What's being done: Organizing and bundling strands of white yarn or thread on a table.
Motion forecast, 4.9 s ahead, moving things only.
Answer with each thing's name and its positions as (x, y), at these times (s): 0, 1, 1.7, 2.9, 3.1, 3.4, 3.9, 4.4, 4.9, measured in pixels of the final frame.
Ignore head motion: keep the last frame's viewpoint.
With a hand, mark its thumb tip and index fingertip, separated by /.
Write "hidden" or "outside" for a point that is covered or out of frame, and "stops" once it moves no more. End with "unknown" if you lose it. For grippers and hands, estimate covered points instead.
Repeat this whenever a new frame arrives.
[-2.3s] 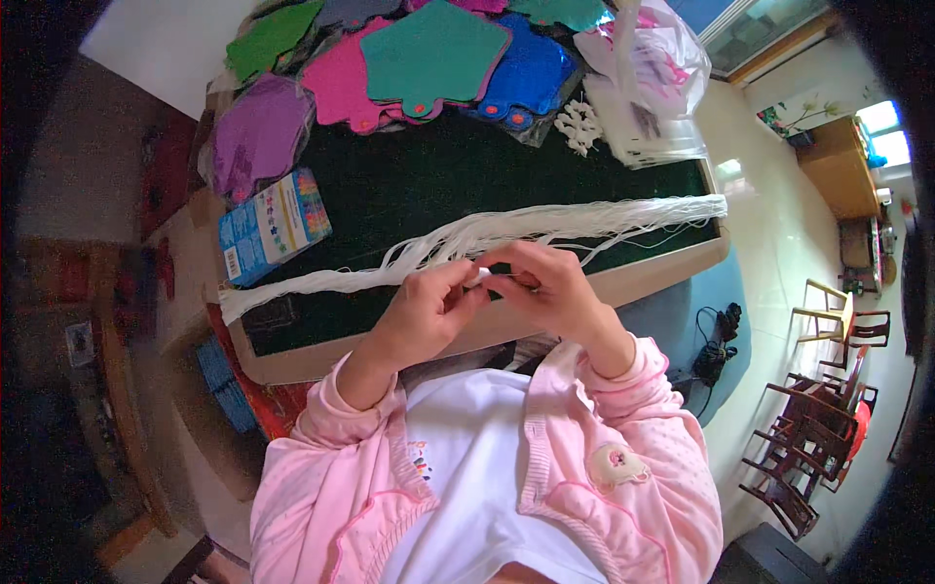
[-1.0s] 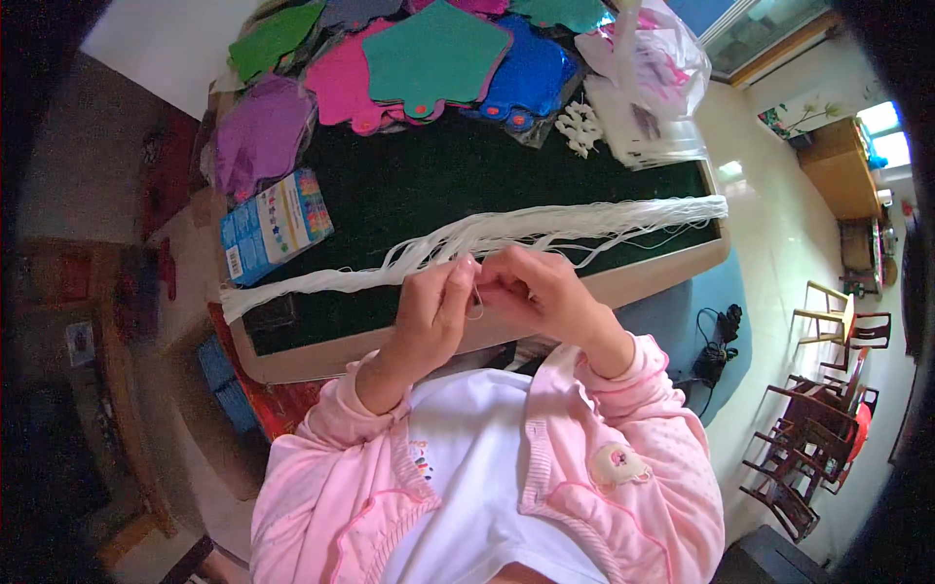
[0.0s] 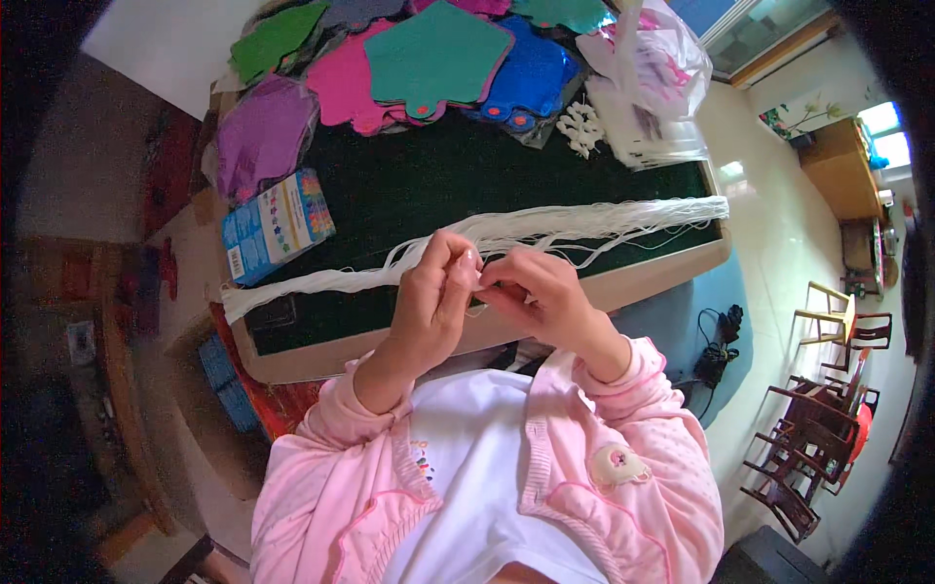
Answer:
white thread strand: (478, 277) (491, 277) (460, 246) (486, 267) (483, 265) (499, 319) (496, 227) (560, 148) (559, 158)
left hand: (465, 255)/(474, 262) (483, 282)/(489, 272) (452, 247)/(459, 247) (477, 278)/(477, 272) (473, 272)/(470, 265) (476, 315)/(483, 308) (482, 241)/(480, 241) (483, 269)/(484, 261) (467, 280)/(463, 273)
right hand: (488, 290)/(491, 277) (500, 280)/(501, 273) (485, 275)/(485, 251) (490, 284)/(492, 272) (489, 284)/(491, 274) (503, 312)/(499, 305) (499, 238)/(489, 231) (563, 158)/(567, 150) (574, 179)/(573, 168)

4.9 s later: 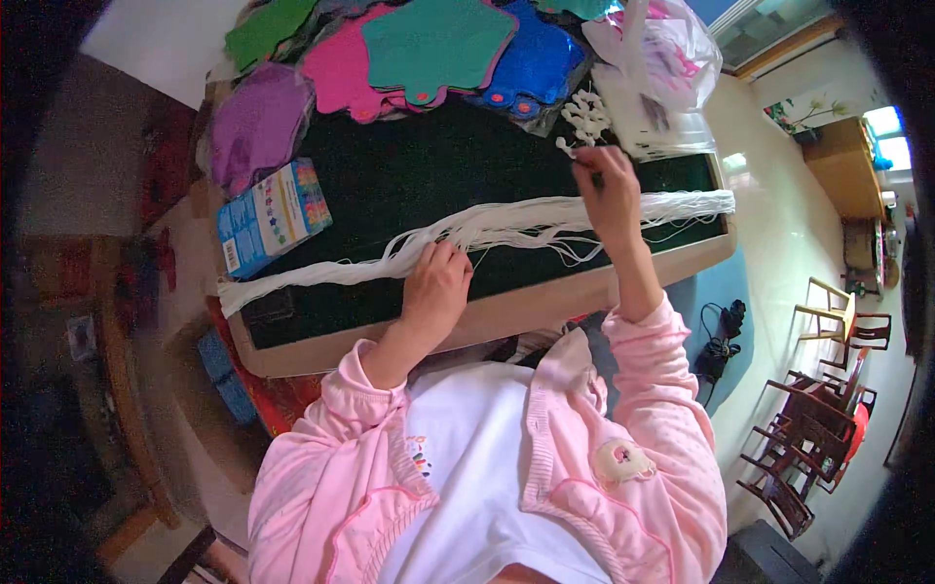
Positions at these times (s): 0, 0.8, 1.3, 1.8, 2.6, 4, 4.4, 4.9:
white thread strand: hidden (469, 256) (496, 269) (344, 279) (476, 258) (452, 228) (299, 470) (481, 268)
left hand: (468, 272)/(464, 265) (459, 256)/(459, 248) (490, 281)/(494, 276) (121, 333)/(132, 312) (471, 267)/(485, 264) (443, 225)/(471, 241) (357, 348)/(377, 368) (459, 260)/(478, 274)
right hand: (580, 169)/(579, 158) (487, 255)/(482, 243) (499, 279)/(492, 247) (453, 260)/(455, 240) (501, 234)/(497, 227) (475, 270)/(471, 260) (480, 236)/(483, 250) (499, 261)/(486, 252)

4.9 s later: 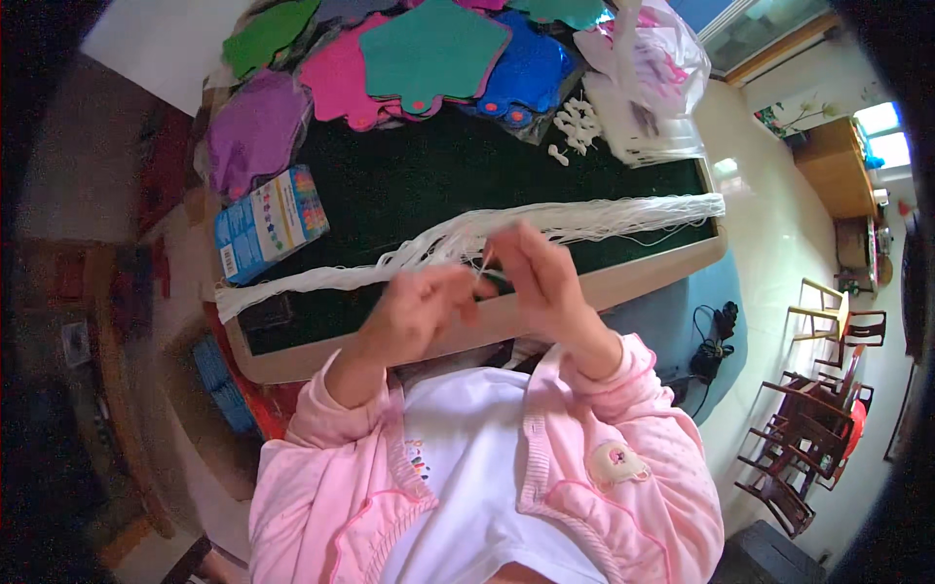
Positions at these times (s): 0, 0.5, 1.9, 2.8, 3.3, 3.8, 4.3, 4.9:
white thread strand: (478, 272) (445, 227) (458, 257) (473, 302) (470, 314) (467, 305) (464, 280) (467, 275)
left hand: (456, 264)/(474, 278) (448, 253)/(472, 269) (465, 291)/(478, 284) (450, 319)/(473, 266) (454, 319)/(474, 278) (452, 322)/(473, 280) (462, 308)/(471, 291) (465, 288)/(474, 265)
right hand: (495, 265)/(482, 256) (476, 273)/(470, 262) (490, 287)/(479, 272) (489, 275)/(486, 256) (497, 269)/(488, 252) (499, 264)/(491, 259) (501, 274)/(488, 266) (490, 270)/(485, 264)

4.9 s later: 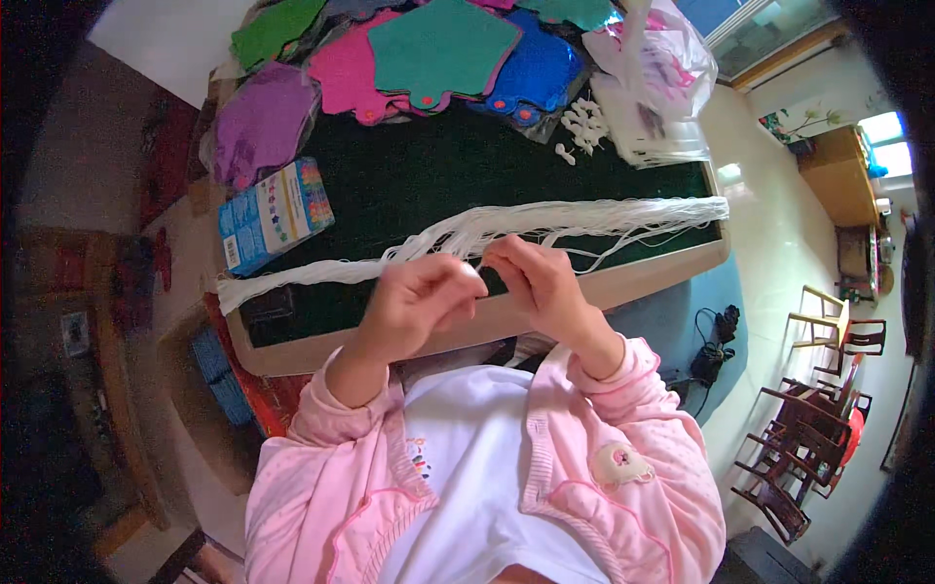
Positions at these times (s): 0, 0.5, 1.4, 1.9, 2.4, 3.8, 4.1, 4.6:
white thread strand: (470, 272) (475, 265) (477, 264) (478, 268) (491, 270) (483, 247) (522, 195) (583, 159)
left hand: (469, 284)/(477, 261) (473, 274)/(467, 275) (466, 249)/(476, 270) (443, 223)/(458, 237) (474, 280)/(479, 274) (478, 267)/(475, 262) (476, 264)/(481, 255) (466, 263)/(476, 245)
right hand: (493, 267)/(489, 260) (484, 282)/(480, 246) (485, 277)/(485, 261) (505, 287)/(495, 273) (499, 274)/(504, 270) (498, 266)/(498, 259) (539, 200)/(542, 196) (596, 163)/(598, 155)

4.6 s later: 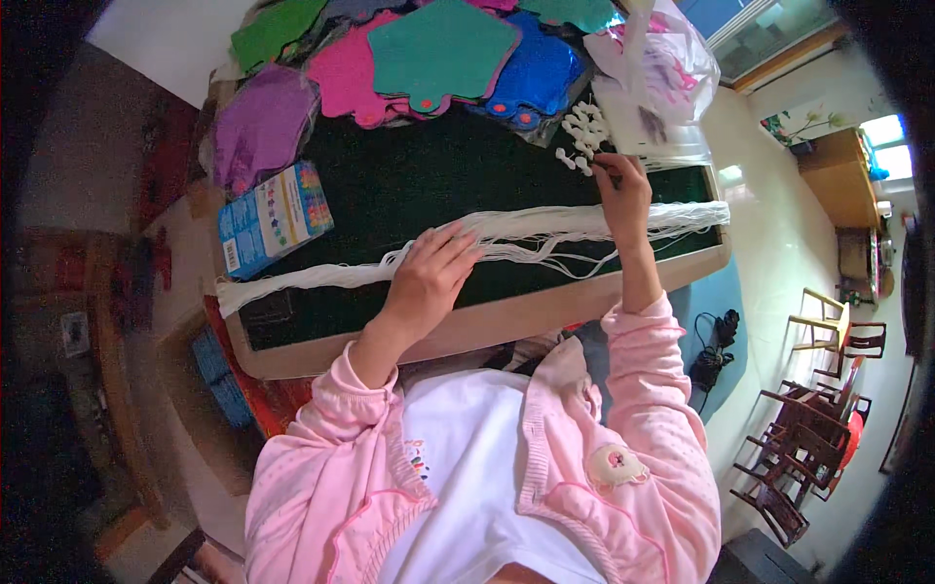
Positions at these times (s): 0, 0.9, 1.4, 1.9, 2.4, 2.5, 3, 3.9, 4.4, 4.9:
white thread strand: hidden hidden hidden (459, 234) hidden hidden hidden (470, 274) (481, 273) (484, 263)
left hand: (465, 268)/(475, 251) (444, 263)/(448, 248) (446, 259)/(446, 251) (458, 233)/(455, 223) (484, 244)/(490, 215) (480, 241)/(486, 213) (557, 276)/(609, 183) (469, 281)/(478, 264) (468, 274)/(488, 283) (473, 278)/(478, 299)
right hand: (597, 168)/(600, 160) (490, 255)/(487, 247) (485, 254)/(479, 239) (443, 257)/(436, 224) (440, 257)/(429, 225) (442, 256)/(432, 224) (451, 251)/(429, 223) (490, 279)/(482, 272) (495, 273)/(483, 259) (481, 236)/(484, 239)

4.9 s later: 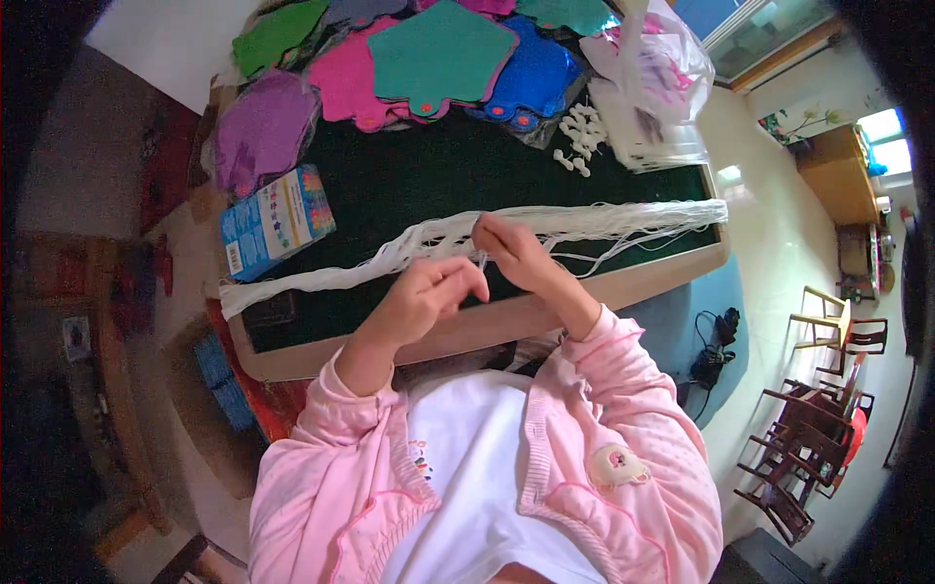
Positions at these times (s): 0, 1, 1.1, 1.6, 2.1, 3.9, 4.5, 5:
white thread strand: (481, 263) (465, 271) (446, 263) (456, 261) (479, 261) (466, 245) (406, 258) (441, 241)
left hand: (469, 276)/(475, 297) (443, 260)/(467, 279) (427, 236)/(452, 252) (444, 244)/(458, 264) (465, 254)/(474, 275) (459, 228)/(472, 224) (365, 260)/(393, 278) (435, 244)/(462, 262)
right hand: (477, 237)/(480, 240) (478, 276)/(471, 272) (470, 296)/(462, 290) (475, 266)/(472, 262) (484, 241)/(486, 245) (485, 236)/(479, 236) (480, 218)/(464, 210) (466, 275)/(459, 261)

